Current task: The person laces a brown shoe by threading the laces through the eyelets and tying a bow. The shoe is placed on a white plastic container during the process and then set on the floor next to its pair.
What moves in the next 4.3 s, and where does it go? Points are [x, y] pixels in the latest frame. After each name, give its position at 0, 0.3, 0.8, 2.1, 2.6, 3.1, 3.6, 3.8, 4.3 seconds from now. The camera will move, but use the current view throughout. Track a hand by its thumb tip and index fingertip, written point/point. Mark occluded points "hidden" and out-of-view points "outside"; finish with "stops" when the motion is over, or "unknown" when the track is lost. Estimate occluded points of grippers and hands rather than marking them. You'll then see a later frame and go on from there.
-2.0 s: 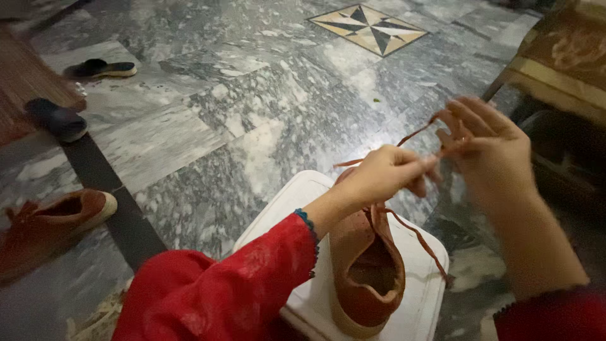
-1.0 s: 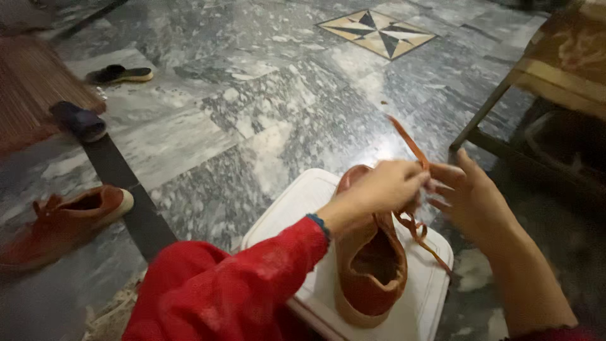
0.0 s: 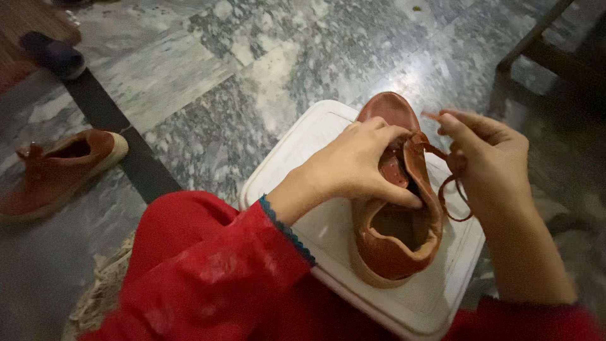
brown leather shoe: [398, 189] [380, 185] [374, 191] [389, 195] [388, 195] [385, 192] [390, 187] stops
brown shoelace: [441, 156] [413, 152] [382, 143] [392, 143] [389, 144] [385, 145] [390, 141] stops
left hand: [410, 202]/[405, 137] [378, 151]/[363, 142] [354, 147]/[358, 143] [378, 148]/[375, 138] [380, 137]/[370, 134] [362, 142]/[366, 140] [358, 142]/[367, 138] [357, 140]/[365, 134] [361, 143]/[372, 135]
right hand: [448, 121]/[443, 119] [414, 141]/[406, 135] [397, 149]/[392, 139] [402, 143]/[399, 137] [400, 149]/[400, 145] [398, 149]/[398, 145] [404, 151]/[402, 145] [399, 150]/[399, 141] [387, 148]/[392, 139]

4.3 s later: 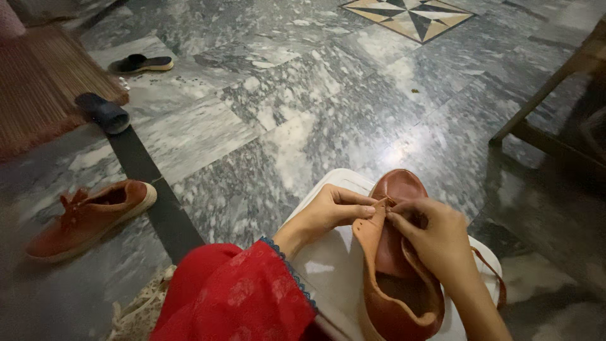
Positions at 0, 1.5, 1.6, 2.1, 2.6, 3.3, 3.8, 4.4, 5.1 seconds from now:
left hand: [370, 212]/[379, 203] [374, 214]/[380, 205] [374, 213]/[381, 206] [373, 203]/[379, 208] [380, 210]/[384, 203] [381, 212]/[384, 204] stops

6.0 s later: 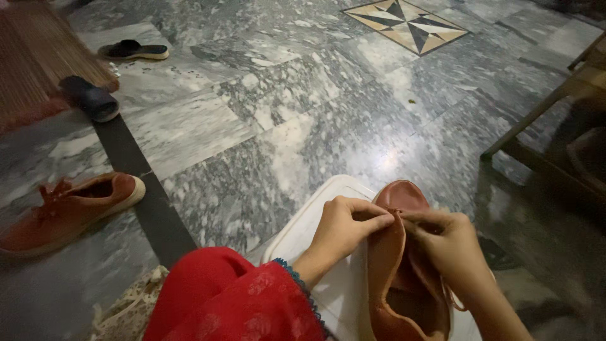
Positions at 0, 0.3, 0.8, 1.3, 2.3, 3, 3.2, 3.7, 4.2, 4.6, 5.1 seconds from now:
right hand: [406, 227]/[400, 217] [408, 220]/[407, 213] [408, 227]/[409, 220] [409, 230]/[409, 219] [407, 227]/[407, 215] [407, 225]/[406, 214] [408, 223]/[406, 213] [408, 226]/[409, 215] [413, 225]/[411, 207] [402, 224]/[400, 213] [401, 229]/[402, 220]

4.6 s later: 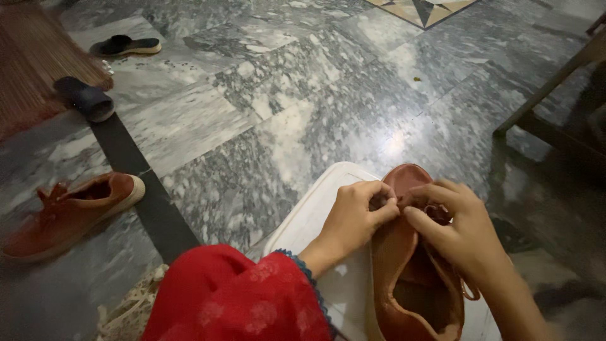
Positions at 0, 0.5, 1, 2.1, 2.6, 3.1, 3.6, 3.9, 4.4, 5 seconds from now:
brown leather shoe: [413, 254] [414, 256] [421, 255] [416, 257] [420, 250] [413, 260] [415, 285] [408, 279] [424, 265] [419, 264]
brown shoelace: [401, 201] [402, 201] [408, 201] [413, 205] [390, 188] [385, 205] [422, 215] [425, 214] [333, 120] [369, 183]
left hand: [398, 205]/[393, 199] [397, 204]/[390, 199] [399, 207]/[396, 203] [400, 204]/[387, 205] [369, 164]/[362, 180] [375, 158]/[388, 177] [398, 201]/[384, 212] [397, 182]/[379, 202] outside [340, 162]/[326, 153]
right hand: [409, 212]/[407, 201] [408, 218]/[409, 208] [409, 215]/[412, 208] [407, 216]/[408, 199] [410, 222]/[407, 203] [430, 210]/[434, 196] [424, 256]/[427, 236] [423, 259]/[437, 223] [448, 261]/[472, 214] [455, 205]/[437, 208]

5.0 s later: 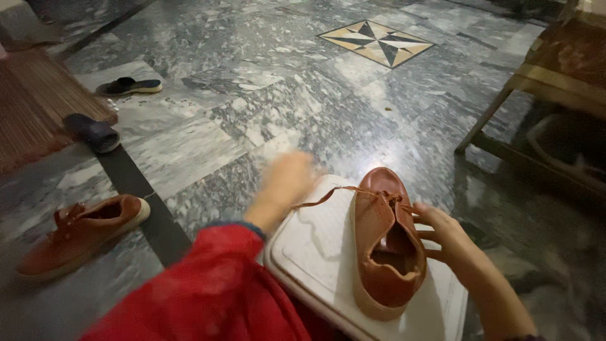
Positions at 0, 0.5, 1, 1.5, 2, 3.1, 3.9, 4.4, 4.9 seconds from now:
brown leather shoe: [388, 243] [388, 243] [388, 243] [388, 243] [388, 243] [365, 232] [368, 231] [352, 260] [352, 260]
brown shoelace: [350, 190] [395, 200] [380, 192] [369, 195] [415, 202] [367, 212] [399, 240] [417, 206] [442, 169]
left hand: [325, 173]/[313, 167] [350, 187]/[341, 192] [323, 184]/[316, 186] [431, 189]/[432, 186] [446, 175]/[440, 178] [351, 217]/[350, 208] [368, 202]/[365, 184] [414, 171]/[421, 160] [406, 201]/[395, 177]
right hand: [420, 202]/[410, 209] [460, 208]/[471, 200] [462, 210]/[478, 206] [472, 197]/[447, 217] [484, 186]/[439, 188] [376, 245]/[389, 217] [428, 202]/[424, 177] [497, 110]/[466, 100] [574, 35]/outside

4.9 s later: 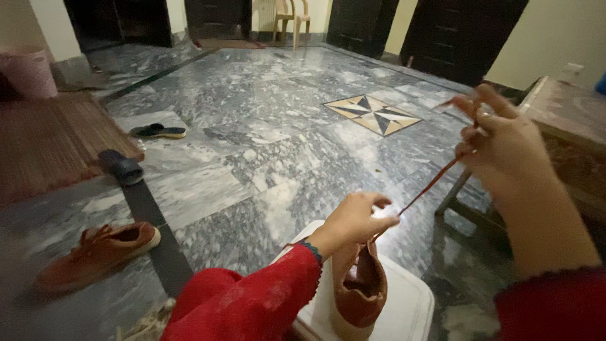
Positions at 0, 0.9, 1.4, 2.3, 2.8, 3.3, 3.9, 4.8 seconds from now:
brown leather shoe: [358, 275] [377, 259] [372, 255] [372, 255] [374, 255] [372, 258] [375, 255] [372, 252]
brown shoelace: [421, 193] [387, 224] [392, 232] [389, 228] [370, 230] stops
left hand: [398, 218]/[389, 203] [379, 233]/[371, 228] [379, 210]/[386, 223] [393, 236]/[393, 225] [357, 240]/[356, 236] [341, 244]/[350, 239] [344, 245]/[356, 234] [349, 240]/[359, 237]
right hand: [487, 113]/[485, 92] [404, 220]/[394, 213] [420, 236]/[415, 227] [403, 228]/[398, 224] [380, 242]/[378, 237] [375, 251]/[372, 243] [375, 245]/[373, 237] [372, 245]/[370, 237]

